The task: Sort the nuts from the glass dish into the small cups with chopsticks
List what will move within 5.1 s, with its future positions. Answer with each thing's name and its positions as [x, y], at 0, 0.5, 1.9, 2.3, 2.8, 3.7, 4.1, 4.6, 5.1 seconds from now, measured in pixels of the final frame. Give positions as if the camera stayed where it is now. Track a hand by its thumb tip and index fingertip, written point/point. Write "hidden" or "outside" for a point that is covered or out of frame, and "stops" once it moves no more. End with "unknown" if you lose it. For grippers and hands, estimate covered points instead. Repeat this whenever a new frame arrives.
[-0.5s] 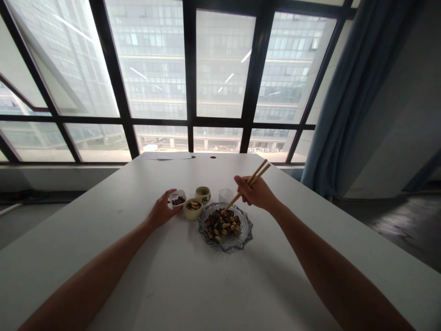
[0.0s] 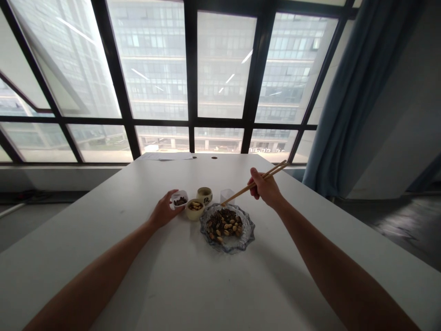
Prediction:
pair of wooden chopsticks: [254, 183] [227, 175] [247, 197] [247, 201] [248, 197] [232, 180] [247, 186] [250, 199] [249, 198]
right hand: [250, 166]/[250, 185] [221, 164]/[221, 178] [229, 201]/[244, 212] [229, 199]/[245, 212] [229, 195]/[244, 209] [223, 172]/[223, 183] [236, 176]/[239, 193] [234, 201]/[246, 211] [234, 199]/[245, 209]

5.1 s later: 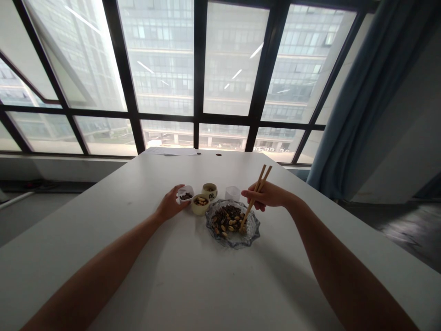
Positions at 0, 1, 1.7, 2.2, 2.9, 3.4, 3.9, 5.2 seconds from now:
pair of wooden chopsticks: [256, 195] [258, 183] [253, 186] [250, 189] [248, 195] [258, 184] [254, 173] [261, 195]
right hand: [240, 195]/[251, 206] [246, 173]/[249, 189] [240, 177]/[243, 193] [238, 180]/[243, 195] [233, 197]/[243, 206] [249, 171]/[253, 187] [250, 159]/[244, 173] [253, 184]/[250, 199]

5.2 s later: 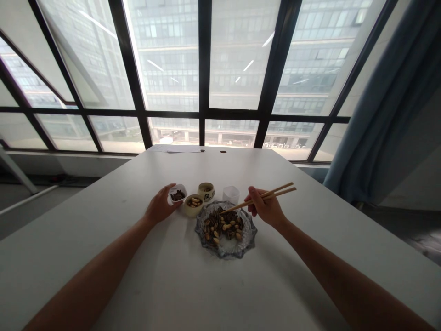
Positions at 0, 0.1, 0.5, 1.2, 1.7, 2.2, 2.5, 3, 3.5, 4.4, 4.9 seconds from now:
pair of wooden chopsticks: [259, 199] [261, 197] [261, 197] [236, 182] [222, 177] [238, 205] [242, 197] [235, 206] [236, 205] [233, 202] [234, 202]
right hand: [249, 186]/[246, 202] [252, 185]/[247, 200] [256, 183]/[250, 199] [230, 168]/[224, 184] [210, 165]/[210, 182] [220, 197]/[230, 214] [223, 189]/[231, 205] [218, 201]/[227, 212] [219, 195]/[229, 209] stops

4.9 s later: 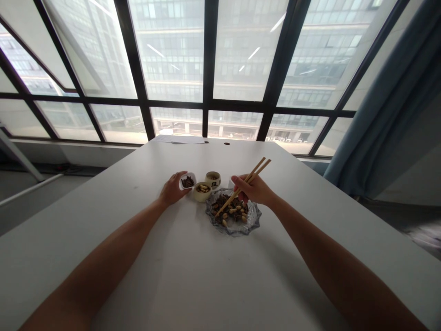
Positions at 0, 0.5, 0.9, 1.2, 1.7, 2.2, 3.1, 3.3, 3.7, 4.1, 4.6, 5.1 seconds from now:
pair of wooden chopsticks: [243, 187] [250, 177] [256, 175] [249, 178] [254, 174] [236, 167] [256, 181] [254, 183] [261, 177] [261, 175] [247, 168] [249, 164]
right hand: [230, 177]/[236, 193] [242, 165]/[237, 177] [248, 160]/[244, 177] [238, 168]/[240, 183] [252, 156]/[249, 174] [226, 156]/[222, 170] [243, 174]/[247, 189] [240, 176]/[245, 191] [260, 158]/[261, 174] [254, 160]/[248, 174] [242, 154]/[236, 167] [248, 150]/[241, 164]

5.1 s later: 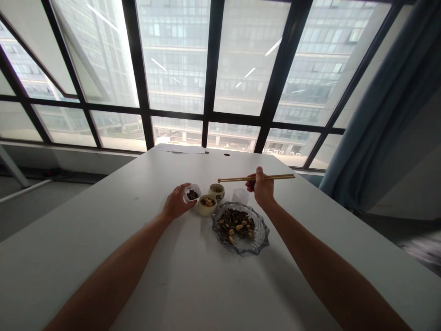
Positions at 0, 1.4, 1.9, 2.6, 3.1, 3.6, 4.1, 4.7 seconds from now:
pair of wooden chopsticks: [256, 178] [268, 185] [269, 185] [272, 190] [266, 191] [266, 192] [271, 183] [219, 181]
right hand: [255, 164]/[248, 177] [266, 167]/[267, 183] [263, 172]/[252, 185] [259, 180]/[262, 197] [250, 185]/[256, 200] [252, 185]/[258, 200] [268, 166]/[264, 183] [212, 172]/[212, 184]

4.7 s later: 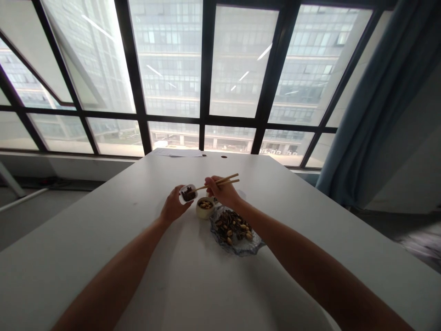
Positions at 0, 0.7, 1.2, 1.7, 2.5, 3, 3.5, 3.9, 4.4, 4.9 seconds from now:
pair of wooden chopsticks: [216, 184] [252, 202] [256, 197] [259, 195] [276, 188] [269, 187] [256, 198] [255, 196] [260, 190] [279, 188]
right hand: [208, 176]/[209, 187] [236, 199]/[243, 210] [241, 194]/[250, 206] [244, 189]/[249, 202] [261, 180]/[264, 193] [258, 178]/[258, 190] [241, 193]/[247, 205] [242, 189]/[245, 202] [258, 174]/[256, 189] [263, 178]/[264, 190]

